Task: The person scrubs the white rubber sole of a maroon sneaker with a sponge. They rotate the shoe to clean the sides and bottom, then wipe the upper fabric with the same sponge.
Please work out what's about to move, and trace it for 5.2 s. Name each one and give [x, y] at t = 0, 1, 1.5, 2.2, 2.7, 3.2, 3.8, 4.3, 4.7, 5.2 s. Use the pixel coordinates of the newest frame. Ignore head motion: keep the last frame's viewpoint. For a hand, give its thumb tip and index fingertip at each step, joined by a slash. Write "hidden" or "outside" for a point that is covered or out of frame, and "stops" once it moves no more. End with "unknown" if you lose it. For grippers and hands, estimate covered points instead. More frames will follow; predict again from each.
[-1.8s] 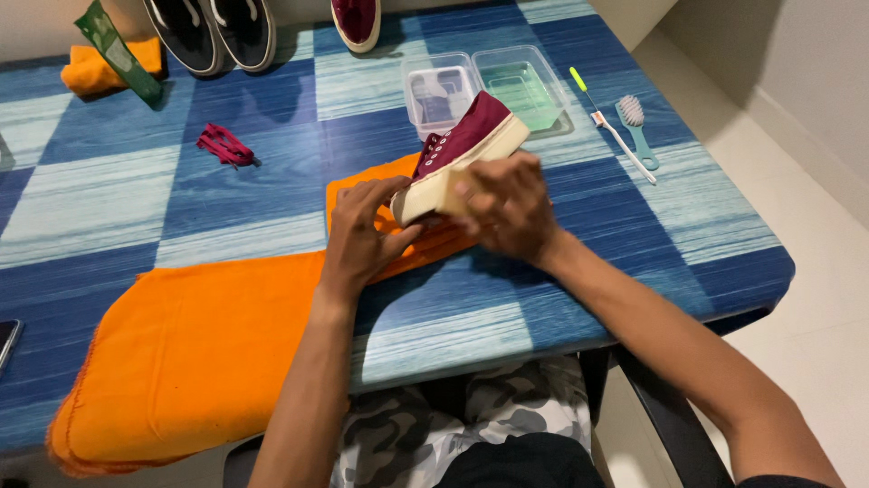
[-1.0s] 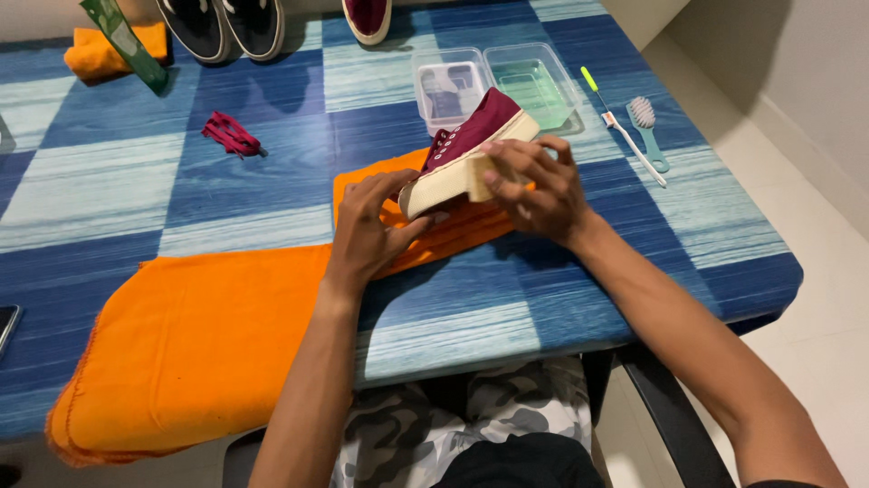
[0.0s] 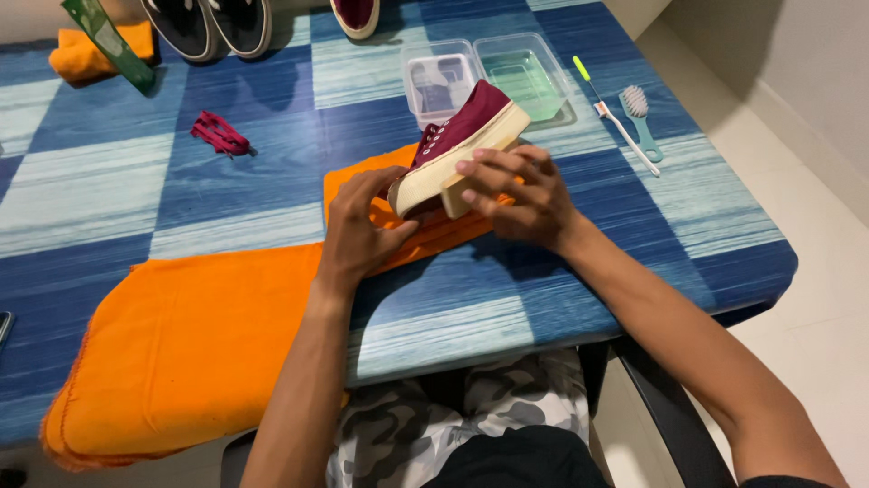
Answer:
maroon sneaker with white sole: [460, 145] [462, 145] [466, 143] [477, 147] [477, 150] [475, 146] [476, 145] [478, 146] stops
tan block sponge: [472, 191] [461, 191] [467, 185] [445, 203] [439, 208] [444, 207] [445, 198] [451, 201] [473, 181] [466, 184]
left hand: [420, 216]/[406, 168] [422, 221]/[412, 175] [429, 226]/[421, 181] [451, 229]/[427, 198] [446, 227]/[421, 202] [437, 212]/[416, 194] [426, 218]/[415, 191] [425, 223]/[417, 199] [433, 226]/[427, 195] [438, 224]/[430, 195]
right hand: [480, 200]/[460, 199] [478, 220]/[437, 212] [488, 207]/[439, 201] [444, 223]/[412, 222] [445, 226]/[406, 232] [442, 228]/[411, 229] [446, 214]/[416, 207] [441, 221]/[420, 215] [460, 204]/[449, 190] [454, 206]/[437, 193]

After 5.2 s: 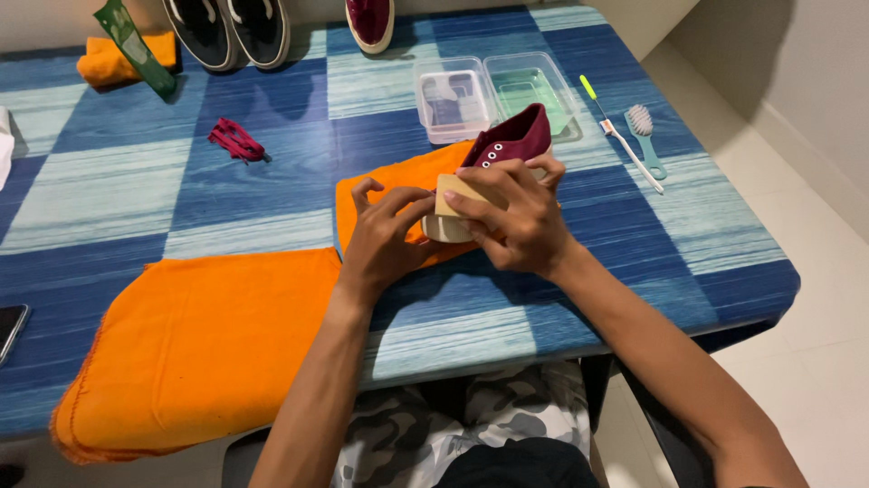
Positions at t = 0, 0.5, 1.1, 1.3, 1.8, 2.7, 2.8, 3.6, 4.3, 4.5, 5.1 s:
maroon sneaker with white sole: [493, 161] [494, 162] [490, 164] [495, 163] [484, 157] stops
tan block sponge: [475, 194] [473, 193] [496, 187] [473, 196] [488, 194] [500, 181] [478, 189] [474, 189] [493, 170] [454, 209] [468, 194]
left hand: [446, 233]/[440, 204] [437, 228]/[436, 199] [439, 226]/[432, 196] [442, 227]/[436, 202] [430, 225]/[428, 190] [428, 226]/[425, 189] [430, 227]/[427, 190] [422, 222]/[421, 187] stops
right hand: [463, 215]/[447, 202] [457, 214]/[446, 197] [479, 206]/[469, 192] [458, 216]/[444, 203] [472, 214]/[465, 197] [483, 203]/[473, 186] [466, 207]/[455, 194] [458, 214]/[449, 198] [475, 189]/[469, 167] [439, 226]/[428, 211] [452, 212]/[443, 197]

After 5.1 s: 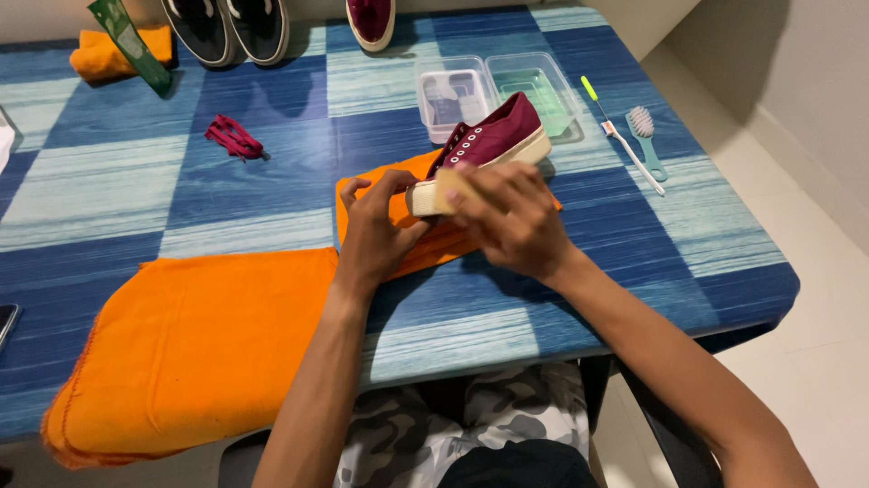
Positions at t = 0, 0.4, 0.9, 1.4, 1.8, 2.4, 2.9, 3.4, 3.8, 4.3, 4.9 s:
tan block sponge: [471, 194] [511, 160] [517, 177] [509, 173] [511, 173] [511, 176] [515, 181] [515, 186] [500, 183] [481, 186] [497, 171]
right hand: [455, 211]/[446, 197] [496, 170]/[498, 153] [498, 191]/[507, 170] [493, 185]/[497, 165] [491, 185]/[499, 163] [493, 182]/[498, 165] [494, 186]/[501, 172] [497, 184]/[507, 170] [482, 192]/[485, 169] [464, 204]/[458, 183] [481, 184]/[478, 165]

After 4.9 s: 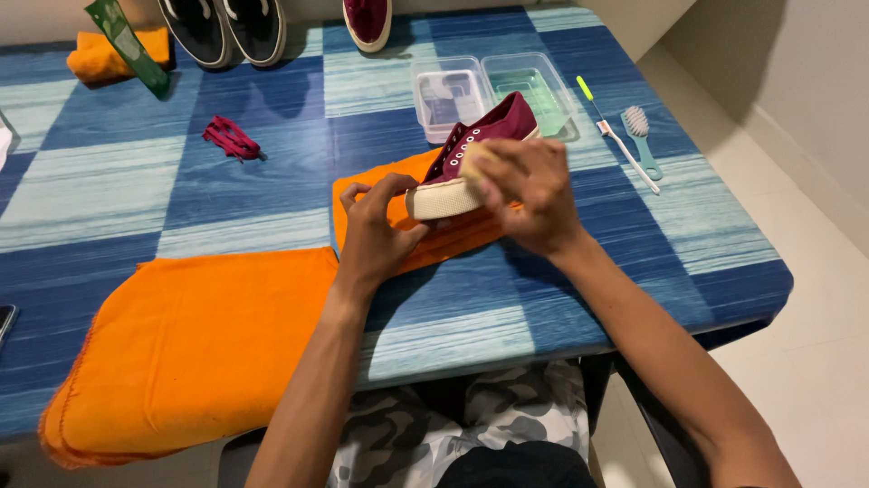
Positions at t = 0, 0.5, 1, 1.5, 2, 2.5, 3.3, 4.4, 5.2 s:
tan block sponge: [493, 169] [501, 161] [483, 175] [487, 182] [476, 201] [480, 203] [494, 177] [483, 179] [494, 175]
left hand: [428, 223]/[420, 187] [428, 223]/[419, 184] [425, 219]/[414, 182] [425, 220]/[416, 184] [428, 220]/[416, 184] [427, 219]/[416, 182] [427, 214]/[410, 181] [430, 204]/[410, 158] [415, 200]/[405, 157]
right hand: [477, 182]/[475, 163] [487, 170]/[484, 149] [466, 190]/[470, 172] [467, 197]/[472, 175] [456, 215]/[461, 193] [461, 218]/[465, 194] [476, 187]/[485, 169] [466, 193]/[468, 168] [481, 189]/[484, 166]

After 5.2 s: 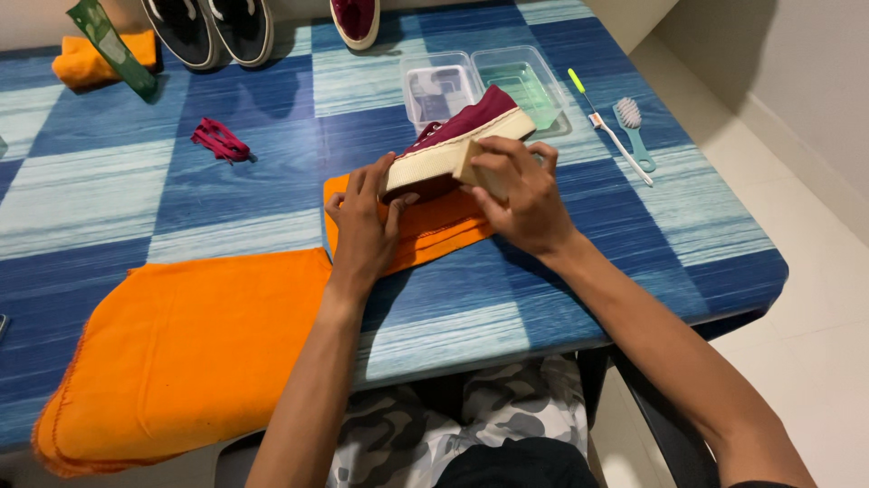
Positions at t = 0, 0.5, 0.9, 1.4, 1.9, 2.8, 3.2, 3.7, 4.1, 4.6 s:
maroon sneaker with white sole: [459, 145] [457, 146] [455, 145] [457, 146] [458, 148] [464, 151] [462, 150] [463, 151] [462, 151] [443, 154]
tan block sponge: [483, 171] [487, 170] [512, 156] [525, 146] [516, 148] [509, 159] [503, 159] [494, 160] [505, 156] [493, 168]
left hand: [405, 199]/[393, 155] [410, 199]/[394, 157] [412, 196]/[395, 159] [414, 197]/[400, 161] [424, 205]/[408, 164] [429, 217]/[423, 173] [429, 215]/[422, 171] [422, 218]/[426, 177] [424, 214]/[424, 172] [416, 201]/[396, 159]
right hand: [471, 185]/[473, 163] [474, 184]/[479, 161] [498, 169]/[505, 143] [508, 155]/[522, 131] [501, 156]/[512, 129] [491, 165]/[506, 141] [486, 167]/[500, 146] [477, 166]/[488, 142] [487, 165]/[500, 145] [471, 176]/[477, 149]

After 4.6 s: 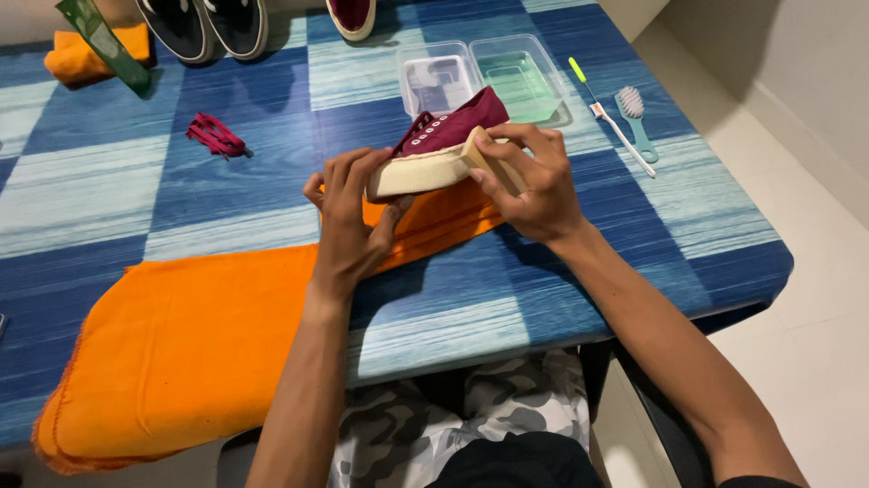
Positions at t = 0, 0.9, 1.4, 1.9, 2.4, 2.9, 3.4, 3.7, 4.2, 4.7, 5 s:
tan block sponge: [492, 161] [483, 160] [500, 149] [502, 148] [507, 148] [505, 148] [505, 150] [475, 172] [489, 160] [489, 157] [469, 170]
left hand: [413, 196]/[392, 153] [419, 202]/[421, 168] [420, 202]/[421, 168] [420, 201]/[420, 170] [418, 204]/[421, 170] [421, 201]/[419, 168] [420, 202]/[416, 168] [418, 198]/[410, 163] [422, 197]/[412, 159] [424, 198]/[413, 161] [427, 196]/[420, 163]
right hand: [469, 170]/[475, 142] [464, 169]/[473, 148] [483, 154]/[492, 135] [485, 156]/[496, 133] [490, 153]/[502, 136] [485, 154]/[498, 137] [488, 154]/[500, 136] [453, 182]/[461, 166] [469, 164]/[477, 144] [468, 161]/[479, 141] [451, 185]/[456, 159]

